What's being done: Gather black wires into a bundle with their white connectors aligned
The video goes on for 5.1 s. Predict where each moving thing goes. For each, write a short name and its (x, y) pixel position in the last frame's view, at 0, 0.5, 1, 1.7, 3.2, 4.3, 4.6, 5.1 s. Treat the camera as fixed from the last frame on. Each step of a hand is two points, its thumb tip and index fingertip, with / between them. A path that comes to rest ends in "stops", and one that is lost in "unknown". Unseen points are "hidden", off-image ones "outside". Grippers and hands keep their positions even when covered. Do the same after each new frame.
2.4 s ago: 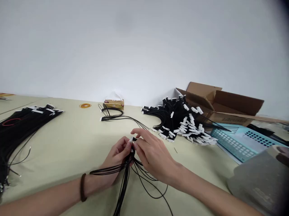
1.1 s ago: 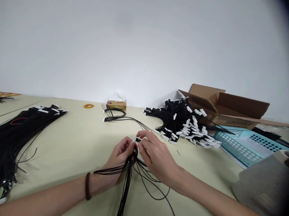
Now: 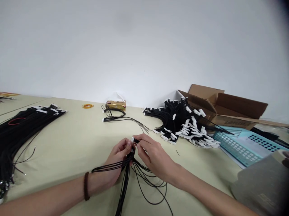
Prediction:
black wire bundle with white connectors: (131, 156) (131, 156) (132, 159) (127, 150) (130, 151) (126, 150) stops
left hand: (134, 141)/(134, 148) (134, 142)/(133, 149) (137, 144)/(134, 153) (128, 141)/(125, 138) (131, 143)/(128, 140) (128, 137)/(126, 139) stops
right hand: (138, 146)/(137, 155) (139, 145)/(137, 154) (138, 147)/(138, 156) (138, 145)/(136, 147) (136, 152)/(130, 152) (144, 139)/(146, 146) (143, 141)/(145, 147) (141, 142)/(143, 148)

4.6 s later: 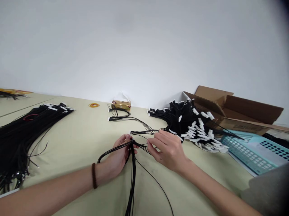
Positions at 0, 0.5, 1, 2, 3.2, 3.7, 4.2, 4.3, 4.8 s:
black wire bundle with white connectors: (132, 149) (132, 149) (134, 150) (137, 157) (136, 152) (134, 150) (134, 150) (133, 150) (132, 149)
left hand: (134, 136)/(132, 139) (134, 136)/(132, 138) (135, 136)/(134, 140) (139, 139)/(138, 148) (137, 138)/(134, 140) (136, 136)/(134, 140) (134, 136)/(133, 140) (134, 135)/(133, 140) (133, 133)/(132, 139)
right hand: (149, 141)/(151, 147) (147, 142)/(149, 148) (148, 141)/(146, 145) (145, 143)/(143, 148) (140, 151)/(139, 153) (147, 137)/(143, 138) (174, 114)/(170, 110) (161, 124)/(157, 124) (149, 140)/(148, 145)

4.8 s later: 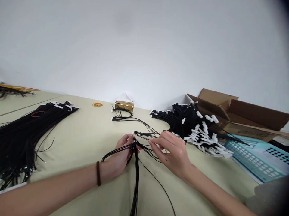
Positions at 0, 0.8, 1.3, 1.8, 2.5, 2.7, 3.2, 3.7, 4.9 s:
black wire bundle with white connectors: (136, 149) (135, 149) (134, 148) (135, 148) (137, 152) (140, 156) (140, 156) (137, 152) (141, 155)
left hand: (137, 134)/(136, 139) (136, 133)/(134, 138) (137, 134)/(134, 138) (135, 134)/(134, 139) (140, 136)/(137, 143) (144, 141)/(141, 146) (144, 140)/(141, 146) (138, 136)/(134, 141) (143, 141)/(139, 141)
right hand: (154, 141)/(152, 146) (153, 142)/(152, 147) (152, 142)/(152, 148) (153, 141)/(154, 148) (151, 142)/(152, 149) (148, 145)/(150, 151) (147, 144)/(149, 149) (138, 153)/(138, 147) (145, 154)/(142, 154)

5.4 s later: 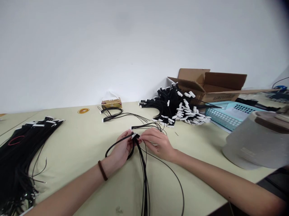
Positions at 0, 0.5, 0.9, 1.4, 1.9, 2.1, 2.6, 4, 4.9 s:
left hand: (136, 133)/(134, 133) (136, 131)/(133, 135) (135, 130)/(136, 137) (133, 131)/(132, 136) (132, 129)/(131, 135) (132, 129)/(133, 135) (134, 130)/(136, 135) (139, 132)/(140, 138) (139, 132)/(140, 137)
right hand: (145, 140)/(139, 141) (160, 122)/(155, 126) (154, 127)/(150, 128) (164, 121)/(158, 123) (181, 108)/(178, 102) (154, 135)/(151, 135) (149, 141)/(145, 142) (149, 137)/(140, 135) (148, 139)/(147, 143)

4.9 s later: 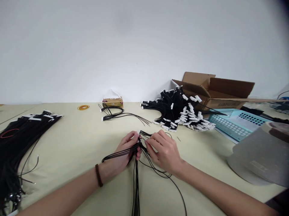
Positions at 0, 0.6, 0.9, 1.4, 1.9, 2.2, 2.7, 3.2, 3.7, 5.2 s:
left hand: (140, 134)/(141, 139) (142, 135)/(142, 142) (142, 135)/(142, 142) (142, 135)/(142, 142) (142, 135)/(141, 142) (142, 136)/(141, 144) (142, 136)/(142, 144) (143, 137)/(142, 145) (143, 138)/(143, 147) (136, 133)/(134, 135)
right hand: (149, 142)/(147, 146) (148, 141)/(151, 147) (148, 142)/(151, 148) (148, 142)/(150, 147) (149, 142)/(148, 146) (149, 142)/(147, 145) (149, 144)/(146, 143) (149, 144)/(144, 143) (150, 144)/(145, 144) (146, 147)/(142, 143)

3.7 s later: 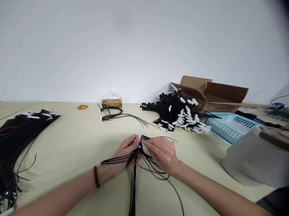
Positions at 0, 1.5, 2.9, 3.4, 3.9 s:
black wire bundle with white connectors: (136, 154) (135, 147) stops
left hand: (142, 138)/(141, 147) (135, 134)/(133, 135) (137, 134)/(134, 136) stops

